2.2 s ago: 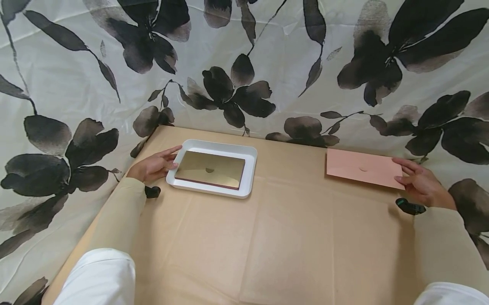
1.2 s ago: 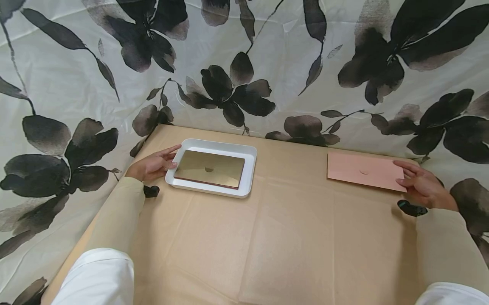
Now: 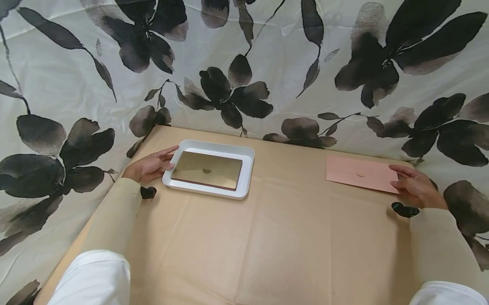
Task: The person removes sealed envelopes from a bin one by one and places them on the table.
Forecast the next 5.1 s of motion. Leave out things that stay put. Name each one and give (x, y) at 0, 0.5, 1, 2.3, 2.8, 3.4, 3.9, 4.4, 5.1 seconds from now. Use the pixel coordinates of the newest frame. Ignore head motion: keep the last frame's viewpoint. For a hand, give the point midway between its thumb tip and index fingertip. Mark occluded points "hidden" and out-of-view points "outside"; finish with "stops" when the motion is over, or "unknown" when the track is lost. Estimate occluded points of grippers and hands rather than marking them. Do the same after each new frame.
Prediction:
right hand: (392, 172) (396, 173) (399, 176) (377, 167) (363, 167) (349, 164) (333, 163) (320, 162) (305, 161)

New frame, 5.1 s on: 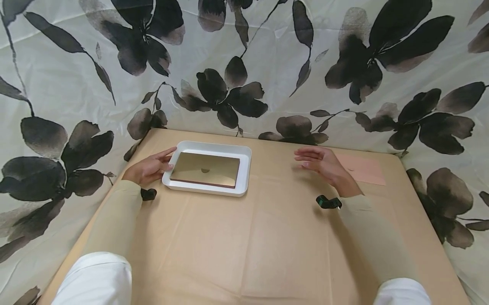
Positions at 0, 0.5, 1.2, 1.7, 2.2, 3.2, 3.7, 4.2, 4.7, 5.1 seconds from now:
right hand: (299, 157) (288, 159) (274, 161) (265, 162) (257, 164) (244, 167) (236, 163) (236, 155) stops

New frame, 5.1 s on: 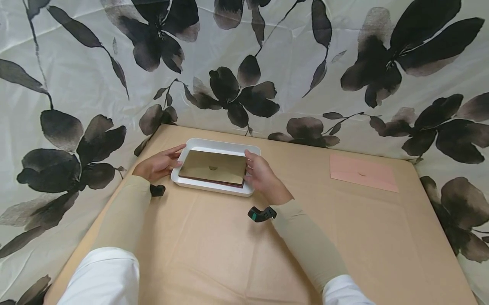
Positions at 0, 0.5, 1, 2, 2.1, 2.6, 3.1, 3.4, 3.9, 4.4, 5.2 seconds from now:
gold envelope: (213, 167) (213, 167) (213, 164) (212, 163) (212, 163) (213, 162) (216, 161) (216, 160) (218, 160) (222, 159) (226, 159)
right hand: (246, 152) (241, 154) (234, 159) (231, 160) (231, 160) (233, 160) (236, 159) (237, 159) (240, 158) (244, 159) (249, 157)

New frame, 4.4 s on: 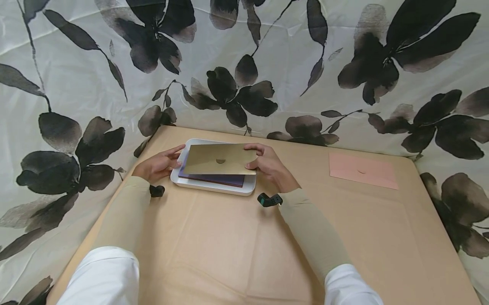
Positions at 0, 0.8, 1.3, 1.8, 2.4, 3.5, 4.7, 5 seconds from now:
gold envelope: (221, 159) (225, 159) (232, 158) (239, 157) (246, 156) (259, 156) (273, 155) (277, 154)
right hand: (243, 158) (247, 157) (254, 156) (261, 155) (268, 155) (281, 155) (295, 154) (299, 154)

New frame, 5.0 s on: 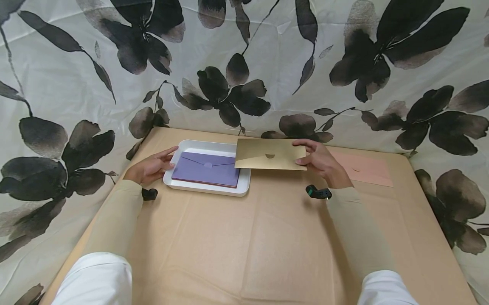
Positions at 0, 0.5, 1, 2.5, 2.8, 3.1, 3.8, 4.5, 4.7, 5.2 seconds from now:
gold envelope: (270, 154) (276, 154) (281, 153) (290, 153) (289, 154) (290, 155) (289, 156) stops
right hand: (293, 154) (298, 152) (303, 152) (311, 153) (311, 153) (311, 154) stops

